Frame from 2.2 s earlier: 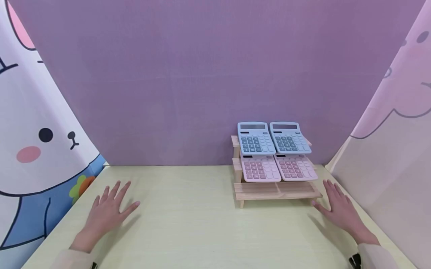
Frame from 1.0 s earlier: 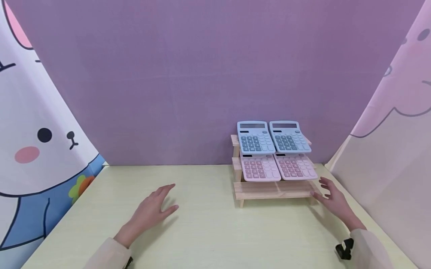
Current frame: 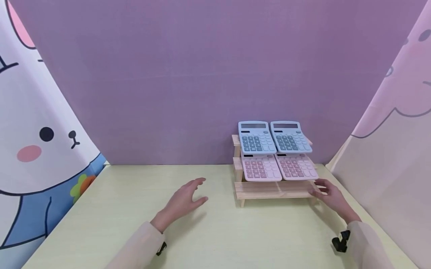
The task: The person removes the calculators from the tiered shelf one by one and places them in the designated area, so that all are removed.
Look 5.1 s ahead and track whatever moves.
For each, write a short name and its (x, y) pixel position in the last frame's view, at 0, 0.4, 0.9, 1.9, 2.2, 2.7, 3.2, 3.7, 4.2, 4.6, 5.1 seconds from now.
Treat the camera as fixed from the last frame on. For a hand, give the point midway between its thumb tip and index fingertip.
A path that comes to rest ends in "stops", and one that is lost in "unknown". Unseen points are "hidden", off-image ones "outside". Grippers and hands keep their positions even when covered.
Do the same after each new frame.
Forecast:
left hand: (205, 189) (217, 188) (229, 189) (240, 188) stops

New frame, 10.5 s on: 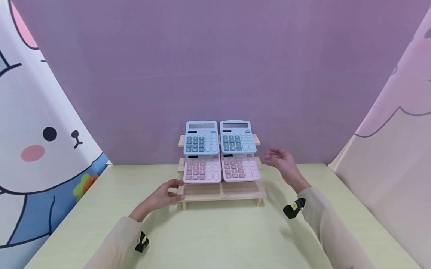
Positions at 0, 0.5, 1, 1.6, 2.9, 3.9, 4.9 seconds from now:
light blue calculator: (238, 137) (238, 137) (238, 137) (238, 137) (242, 136) (267, 140) (280, 152)
right hand: (267, 153) (258, 150) (254, 148) (253, 147) (259, 146) (282, 151) (296, 163)

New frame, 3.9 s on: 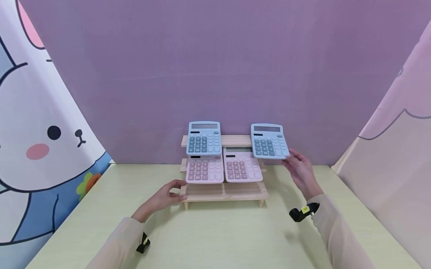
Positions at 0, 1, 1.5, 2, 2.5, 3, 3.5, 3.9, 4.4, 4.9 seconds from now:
light blue calculator: (269, 141) (283, 153) (281, 162) (281, 168) (280, 172) (280, 174) stops
right hand: (285, 152) (299, 164) (298, 173) (298, 178) (296, 180) (296, 182) (296, 183) (295, 185) stops

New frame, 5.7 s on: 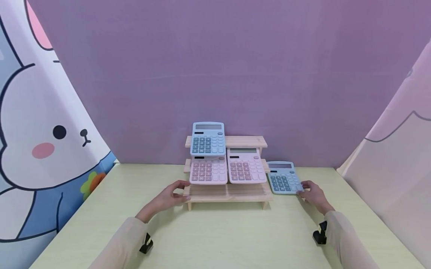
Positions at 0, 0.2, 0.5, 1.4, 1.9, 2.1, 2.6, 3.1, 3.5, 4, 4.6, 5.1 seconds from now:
right hand: (299, 189) (300, 189) (300, 190) (295, 177) (284, 169) (280, 166) (267, 159) (252, 154) (241, 154) (229, 152) (223, 149) (221, 149)

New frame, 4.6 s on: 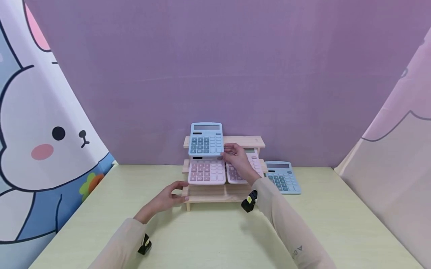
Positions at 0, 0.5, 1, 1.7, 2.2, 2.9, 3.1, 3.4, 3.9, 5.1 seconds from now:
light blue calculator: (206, 140) (206, 140) (206, 140) (208, 141) (209, 140) (220, 143) (226, 144) (234, 145) (248, 145) (286, 150)
right hand: (222, 150) (219, 149) (220, 149) (222, 149) (223, 150) (235, 153) (240, 155) (249, 155) (264, 157) (303, 164)

